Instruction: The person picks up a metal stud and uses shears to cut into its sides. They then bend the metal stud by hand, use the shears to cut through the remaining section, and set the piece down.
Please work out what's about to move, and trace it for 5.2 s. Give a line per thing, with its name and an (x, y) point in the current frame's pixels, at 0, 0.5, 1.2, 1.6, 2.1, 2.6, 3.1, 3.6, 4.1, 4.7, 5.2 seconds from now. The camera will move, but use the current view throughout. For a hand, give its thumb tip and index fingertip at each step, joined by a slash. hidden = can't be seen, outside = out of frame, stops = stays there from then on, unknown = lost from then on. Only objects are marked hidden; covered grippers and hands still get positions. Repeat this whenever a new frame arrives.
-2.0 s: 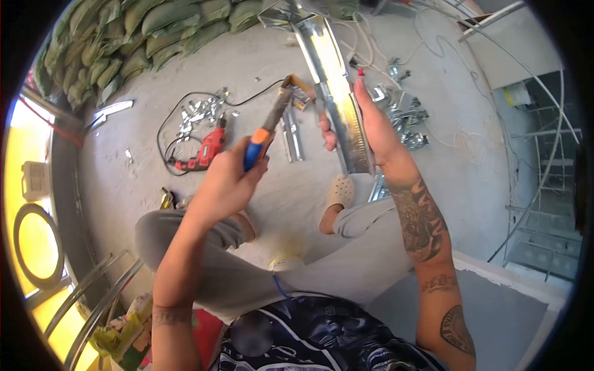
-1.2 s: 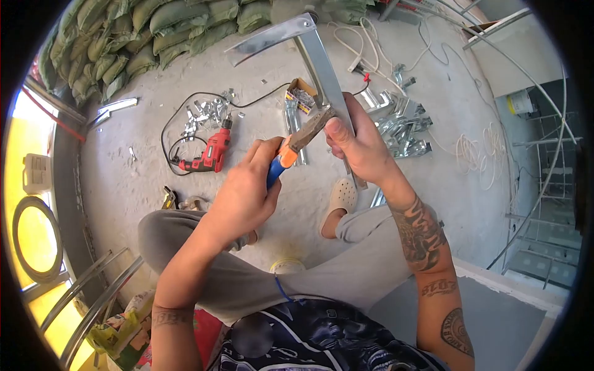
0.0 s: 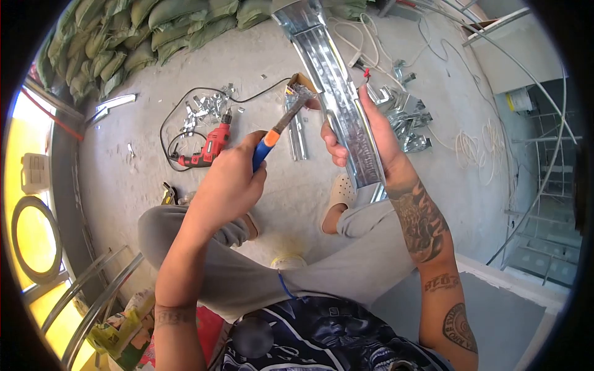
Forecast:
blue and orange pliers: (274, 134) (204, 116) (218, 248) (221, 239) (225, 230) stops
L-shaped metal stud piece: (332, 88) (344, 98) (348, 129) stops
left hand: (263, 164)/(257, 134) (199, 143)/(191, 140) (217, 246)/(219, 250) (228, 260)/(227, 270) (228, 283)/(226, 294) (182, 280)/(184, 295) outside unknown
right hand: (369, 84)/(313, 105) (346, 88)/(337, 106) (346, 134)/(346, 121) (302, 238)/(291, 205) (304, 193)/(293, 170) (303, 236)/(305, 231) unknown

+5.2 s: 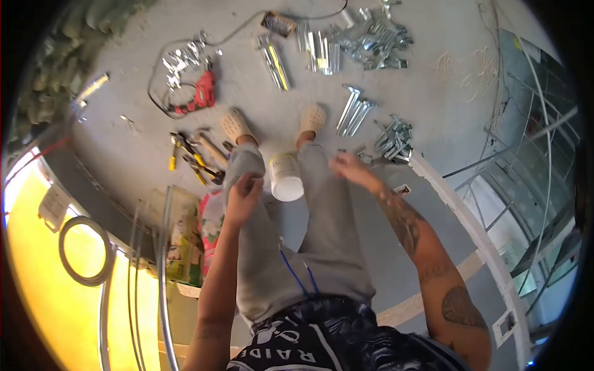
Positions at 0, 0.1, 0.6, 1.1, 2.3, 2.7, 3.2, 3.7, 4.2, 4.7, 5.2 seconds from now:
yellow and black tin snips: (196, 168) (196, 168) (196, 168) (196, 168) hidden (276, 154) (299, 111) (291, 113) (278, 114) hidden hidden
L-shaped metal stud piece: hidden hidden hidden hidden hidden (377, 98) (326, 105) (319, 99) (302, 107) (257, 94) (260, 94)
left hand: (261, 182)/(259, 176) (258, 162)/(256, 155) (217, 180)/(211, 182) (218, 167)/(205, 168) unknown
right hand: (331, 163)/(331, 167) (337, 129)/(340, 131) (346, 114)/(349, 116) (371, 114)/(373, 112) unknown

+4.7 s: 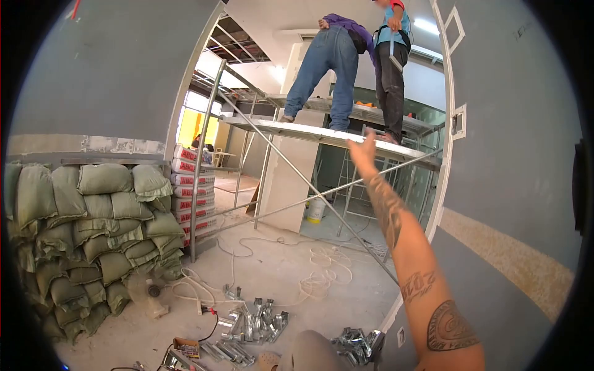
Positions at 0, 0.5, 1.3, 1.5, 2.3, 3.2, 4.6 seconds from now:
metal try square: hidden hidden (400, 78) (403, 83) (281, 209) outside outside
yellow and black tin snips: hidden hidden outside (181, 370) (141, 360) (150, 369) (221, 360)
L-shaped metal stud piece: (181, 360) (184, 360) (189, 361) (190, 361) (144, 343) (153, 351) (207, 317)
left hand: (193, 367)/(200, 367) (197, 369)/(202, 369) (198, 369)/outside (198, 369)/(204, 370) (165, 365)/(169, 361) (169, 360)/(181, 363) outside/(219, 362)
right hand: (348, 141)/(368, 131) (381, 108)/(417, 98) (384, 93)/(391, 86) (390, 99)/(392, 91) (283, 198)/(279, 186) outside (225, 319)/(227, 321)

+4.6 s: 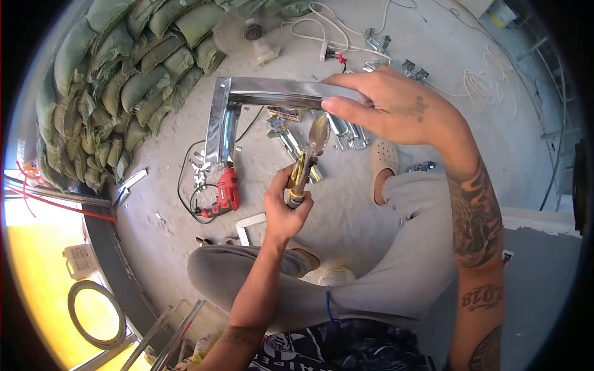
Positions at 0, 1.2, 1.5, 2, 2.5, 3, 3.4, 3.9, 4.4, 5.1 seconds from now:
yellow and black tin snips: (305, 162) (302, 154) (302, 153) (299, 153) (297, 150) (301, 150) (304, 154) (305, 154) (292, 160) (199, 147)
L-shaped metal stud piece: (283, 93) (269, 100) (269, 100) (266, 92) (268, 85) (274, 84) (267, 91) (265, 94) (271, 74) (273, 184)
left hand: (306, 196)/(299, 169) (301, 193)/(295, 172) (302, 192)/(295, 170) (303, 184)/(291, 179) (300, 182)/(286, 185) (303, 181)/(286, 162) (306, 185)/(293, 165) (306, 185)/(295, 169) (292, 186)/(279, 174) (227, 192)/(237, 161)
right hand: (326, 109)/(337, 103) (309, 118)/(345, 116) (307, 118)/(343, 115) (304, 117)/(338, 107) (305, 111)/(329, 91) (323, 115)/(324, 92) (315, 123)/(335, 113) (313, 128)/(330, 114) (326, 109)/(330, 83) (283, 219)/(254, 207)

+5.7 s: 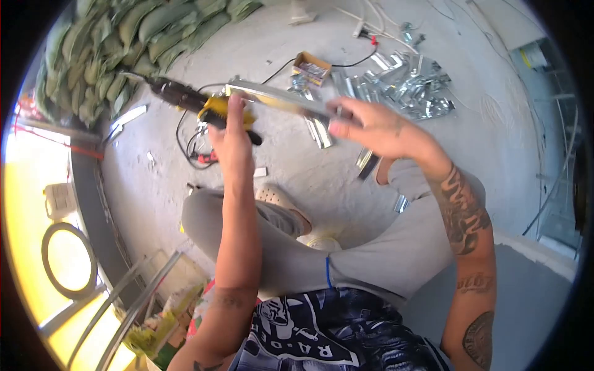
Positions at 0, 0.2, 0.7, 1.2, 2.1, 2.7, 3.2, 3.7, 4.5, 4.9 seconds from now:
yellow and black tin snips: (193, 100) (260, 99) (350, 118) (347, 122) (344, 116) (336, 113) (336, 112) (337, 114) (335, 109) (263, 78)
L-shaped metal stud piece: (302, 107) (368, 47) (383, 54) (369, 55) (367, 43) (371, 47) (371, 52) (372, 53) (374, 41) (398, 41)
left hand: (241, 102)/(240, 102) (294, 137)/(282, 112) (346, 156)/(341, 130) (343, 159)/(339, 134) (342, 152)/(331, 145) (334, 151)/(329, 128) (335, 152)/(331, 129) (336, 152)/(332, 127) (336, 146)/(324, 134) (285, 122)/(278, 117)
right hand: (334, 131)/(336, 110) (394, 69)/(388, 60) (408, 77)/(407, 91) (404, 82)/(405, 98) (394, 77)/(415, 88) (407, 80)/(416, 91) (406, 86)/(416, 97) (407, 85)/(415, 98) (403, 73)/(415, 72) (415, 65)/(416, 56)

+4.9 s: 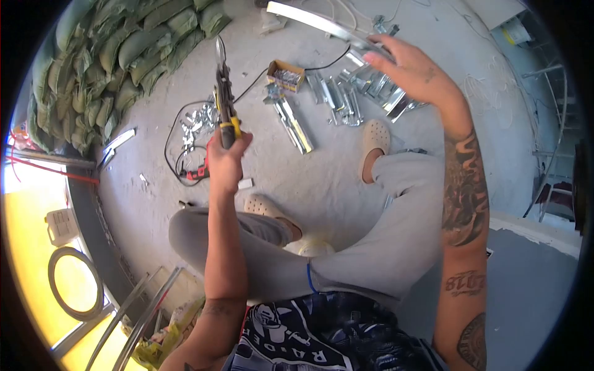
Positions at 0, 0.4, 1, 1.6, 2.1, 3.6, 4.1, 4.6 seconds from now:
blue and orange pliers: hidden hidden (243, 242) hidden hidden (262, 66) (295, 97) (302, 100)
yellow and black tin snips: (224, 96) (218, 139) (218, 235) (232, 212) hidden hidden hidden hidden
L-shaped metal stud piece: (348, 35) (358, 34) (372, 30) (339, 36) (307, 19) (375, 21) (347, 21) (327, 29)
left hand: (249, 136)/(244, 131) (220, 141)/(231, 142) (234, 246)/(227, 250) (249, 217)/(240, 226) (250, 173)/(242, 175) (263, 113)/(259, 85) (274, 139)/(300, 113) (283, 141)/(306, 126)
right hand: (367, 57)/(372, 48) (378, 61)/(384, 37) (381, 57)/(387, 33) (348, 63)/(354, 39) (326, 57)/(342, 29) (372, 37)/(364, 48) (351, 70)/(350, 51) (335, 73)/(334, 61)

